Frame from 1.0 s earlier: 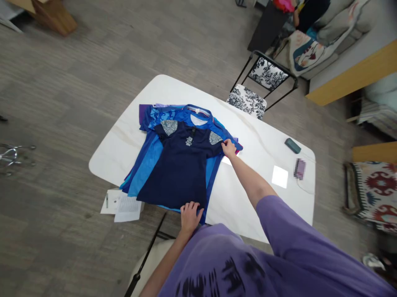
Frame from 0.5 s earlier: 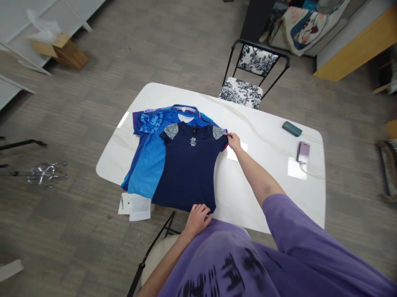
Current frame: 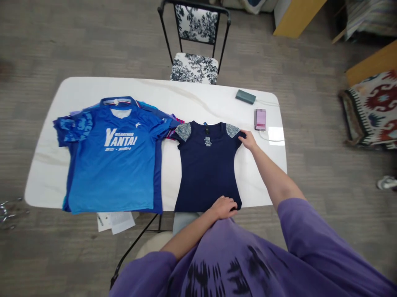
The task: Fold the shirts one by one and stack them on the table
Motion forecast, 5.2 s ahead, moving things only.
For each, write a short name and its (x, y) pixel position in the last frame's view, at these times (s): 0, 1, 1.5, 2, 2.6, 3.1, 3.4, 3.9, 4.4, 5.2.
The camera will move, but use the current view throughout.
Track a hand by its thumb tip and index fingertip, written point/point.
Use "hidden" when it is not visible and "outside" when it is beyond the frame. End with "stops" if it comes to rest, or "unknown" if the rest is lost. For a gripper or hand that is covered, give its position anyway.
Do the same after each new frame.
navy T-shirt with grey shoulders: (208, 167) (211, 169) (209, 168) (209, 169) (225, 170) (226, 168) (228, 170) (225, 173) (227, 172) (217, 167)
left hand: (237, 213)/(237, 212) (183, 163)/(180, 158) (185, 135)/(182, 135) (189, 135)/(185, 133) (228, 134)/(225, 133) (221, 154)/(226, 139) (229, 149)/(230, 139) (252, 147)/(248, 142) unknown
right hand: (238, 136)/(239, 131) (211, 210)/(209, 205) (176, 212)/(179, 208) (183, 215)/(182, 213) (221, 216)/(222, 214) (208, 208)/(212, 199) (224, 210)/(228, 205) (251, 207)/(253, 207) (242, 211)/(240, 210) (221, 206)/(223, 198)

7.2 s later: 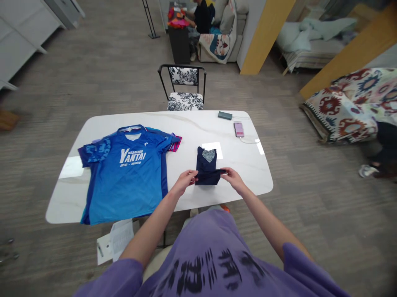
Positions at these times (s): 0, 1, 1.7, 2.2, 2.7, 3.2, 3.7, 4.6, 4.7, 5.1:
navy T-shirt with grey shoulders: (207, 167) (208, 161) (263, 180) (256, 164) (256, 166) (252, 164) stops
blue Yantai marathon T-shirt: (128, 175) (128, 175) (128, 175) (128, 175) (128, 175) (132, 174) (133, 176) (150, 172) (160, 170) (202, 162)
left hand: (199, 170)/(196, 175) (206, 146)/(204, 148) (260, 162)/(256, 165) (226, 172)/(222, 169) unknown
right hand: (221, 175)/(221, 169) (215, 148)/(215, 149) (279, 164)/(276, 165) (259, 158)/(261, 152) (251, 160)/(254, 154) (189, 155)/(190, 156) (157, 136)/(160, 136) (180, 126)/(180, 126) (190, 126)/(190, 125) (232, 127)/(233, 125)

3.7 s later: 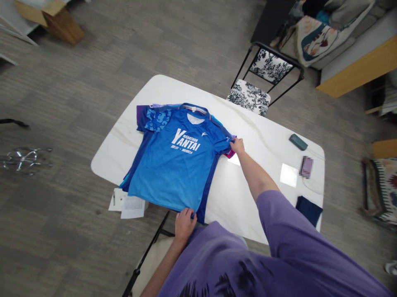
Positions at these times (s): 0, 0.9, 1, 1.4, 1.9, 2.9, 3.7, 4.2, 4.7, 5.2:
blue Yantai marathon T-shirt: (177, 161) (197, 167) (208, 170) (251, 183) (248, 183) (247, 185) (249, 184) (251, 185) (258, 187) (252, 183)
left hand: (194, 215)/(196, 216) (233, 230)/(232, 231) (247, 234)/(246, 234) (288, 240)/(286, 234) (251, 221)/(251, 205) (251, 184)/(245, 168) (235, 154)/(231, 151) (253, 152)/(251, 151) unknown
right hand: (231, 139)/(232, 139) (263, 142)/(262, 140) (275, 147)/(273, 145) (318, 171)/(317, 168) (284, 212)/(286, 199) (288, 196)/(297, 188) (226, 226)/(227, 222) (240, 234)/(236, 228) (262, 240)/(264, 239) (245, 231)/(255, 226)

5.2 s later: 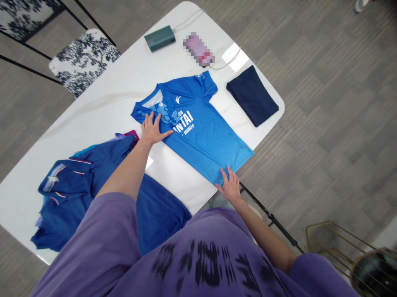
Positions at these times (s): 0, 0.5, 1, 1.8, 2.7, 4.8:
blue Yantai marathon T-shirt: (197, 130) (195, 134) (206, 132) (210, 127) (193, 140) (208, 211)
left hand: (174, 132)/(160, 115) (208, 165)/(194, 148) (217, 99)/(211, 96) (169, 91)/(174, 96) (173, 88)/(168, 91) (232, 249)/(218, 235)
right hand: (219, 185)/(221, 169) (233, 165)/(236, 153) (253, 147)/(254, 145) (247, 160)/(248, 162) (234, 164)/(230, 162) (264, 214)/(260, 207)

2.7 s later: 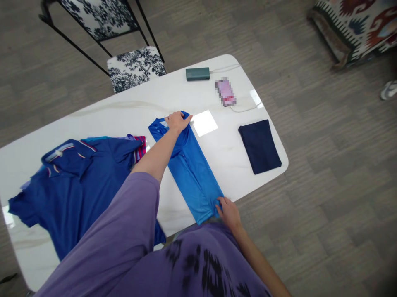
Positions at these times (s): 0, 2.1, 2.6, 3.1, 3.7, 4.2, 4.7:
blue Yantai marathon T-shirt: (188, 169) (187, 201) (179, 191) (187, 169) (184, 170) (223, 201) (271, 156)
left hand: (190, 117)/(185, 118) outside/(170, 284) (138, 248)/(140, 230) unknown
right hand: (219, 205)/(217, 200) (223, 283)/(223, 271) (193, 243)/(203, 222) (194, 143)/(197, 140) (183, 150)/(187, 147) (270, 247)/(270, 224) (308, 128)/(310, 124)

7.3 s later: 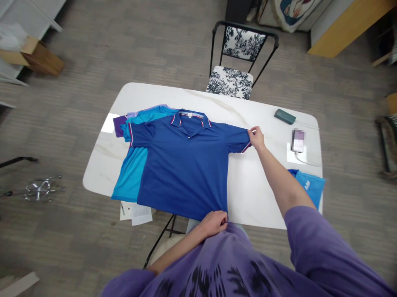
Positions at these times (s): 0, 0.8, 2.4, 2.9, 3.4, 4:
dark blue polo shirt with striped collar: (186, 165) (244, 172) (232, 172) (232, 169) (234, 170) (232, 168)
left hand: (226, 227)/(225, 225) (243, 198)/(242, 187) (191, 142)/(189, 144) (191, 148)/(189, 148) (200, 142)/(194, 140) (192, 143)/(188, 142)
right hand: (248, 129)/(251, 131) (279, 176)/(280, 167) (194, 216)/(198, 217) (195, 224)/(196, 226) (193, 220)/(195, 218) (191, 221)/(190, 221)

